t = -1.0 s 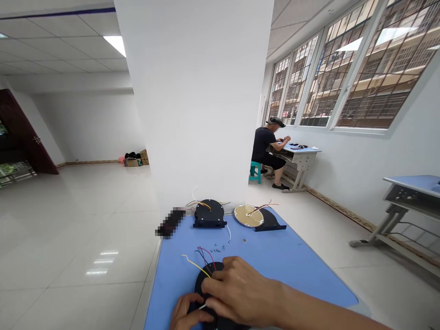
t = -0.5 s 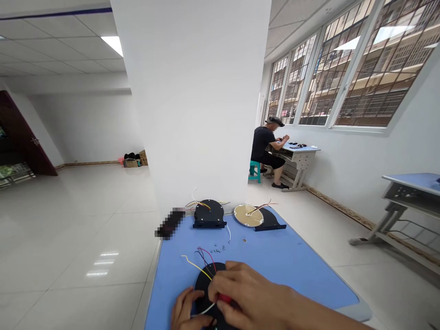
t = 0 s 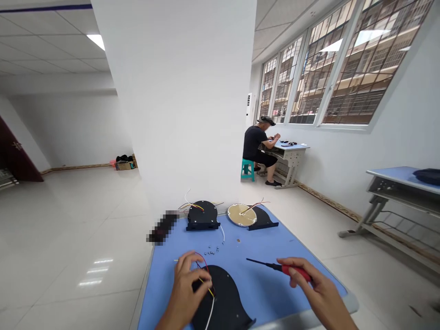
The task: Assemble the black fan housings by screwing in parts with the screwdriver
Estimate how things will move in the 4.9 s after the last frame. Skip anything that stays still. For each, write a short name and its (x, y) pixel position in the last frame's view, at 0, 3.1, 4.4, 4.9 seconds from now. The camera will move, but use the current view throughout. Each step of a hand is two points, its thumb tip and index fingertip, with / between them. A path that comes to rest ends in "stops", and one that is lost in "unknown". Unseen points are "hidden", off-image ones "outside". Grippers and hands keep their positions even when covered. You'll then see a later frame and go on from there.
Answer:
red-handled screwdriver: (285, 269) (252, 272) (252, 272) (240, 259)
black fan housing with gold disc and wires: (220, 299) (282, 244) stops
black fan housing plate: (203, 214) (203, 214) (208, 224) hidden
left hand: (204, 282)/(208, 284) (259, 243)/(257, 233) (193, 251)/(196, 250) unknown
right hand: (285, 268)/(276, 264) (300, 262)/(292, 260) (300, 266)/(297, 255) unknown

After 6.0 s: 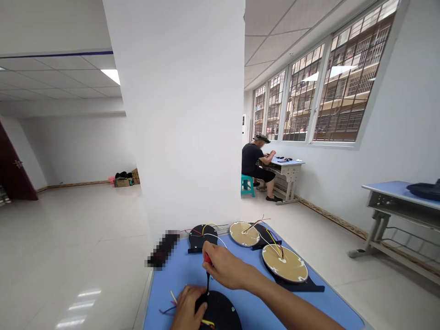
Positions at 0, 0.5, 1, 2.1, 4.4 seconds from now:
red-handled screwdriver: (208, 266) (207, 272) (206, 276) (215, 255) (234, 282)
left hand: (201, 304)/(207, 290) (202, 304)/(207, 290) (202, 304)/(206, 289) (205, 282)/(208, 285) (223, 316)/(229, 310)
right hand: (208, 264)/(206, 263) (200, 269)/(205, 263) (200, 270)/(195, 264) (219, 256)/(212, 253) (230, 279)/(223, 274)

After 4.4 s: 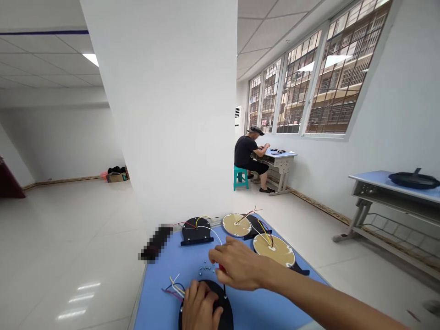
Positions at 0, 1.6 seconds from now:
red-handled screwdriver: (223, 273) (240, 253)
right hand: (219, 270)/(213, 266) (243, 250)/(239, 250)

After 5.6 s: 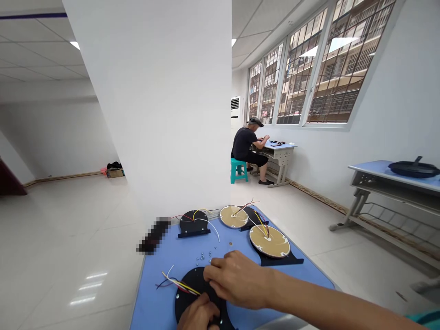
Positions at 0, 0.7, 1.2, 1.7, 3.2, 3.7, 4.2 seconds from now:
red-handled screwdriver: hidden (238, 262) (203, 275) (179, 270) (171, 275) (170, 279) (169, 282)
black fan housing plate: (201, 297) (204, 301) (201, 307) (205, 310) hidden hidden (207, 306)
left hand: (206, 329)/(220, 322) (201, 262)/(206, 262) (174, 296)/(174, 292) (181, 305)/(181, 290) unknown
right hand: (215, 289)/(209, 286) (246, 263)/(237, 261) (208, 283)/(198, 281) (182, 275)/(174, 275) (172, 277)/(166, 275) (166, 284)/(170, 274) (164, 289)/(161, 280)

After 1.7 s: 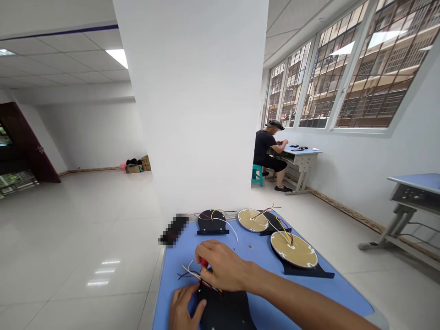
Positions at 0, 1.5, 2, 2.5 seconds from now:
red-handled screwdriver: (203, 263) (195, 267) (195, 270) (194, 273)
right hand: (206, 268)/(198, 267) (196, 268)/(190, 266) (190, 274)/(193, 266) (190, 279)/(185, 270)

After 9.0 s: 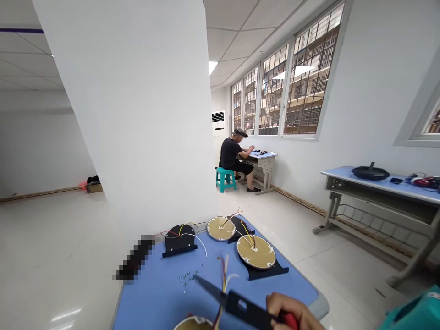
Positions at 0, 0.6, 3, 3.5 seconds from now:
gold disc with wires: hidden (211, 244) (217, 230) (217, 230)
black fan housing with wires: (179, 239) (179, 239) outside (202, 320)

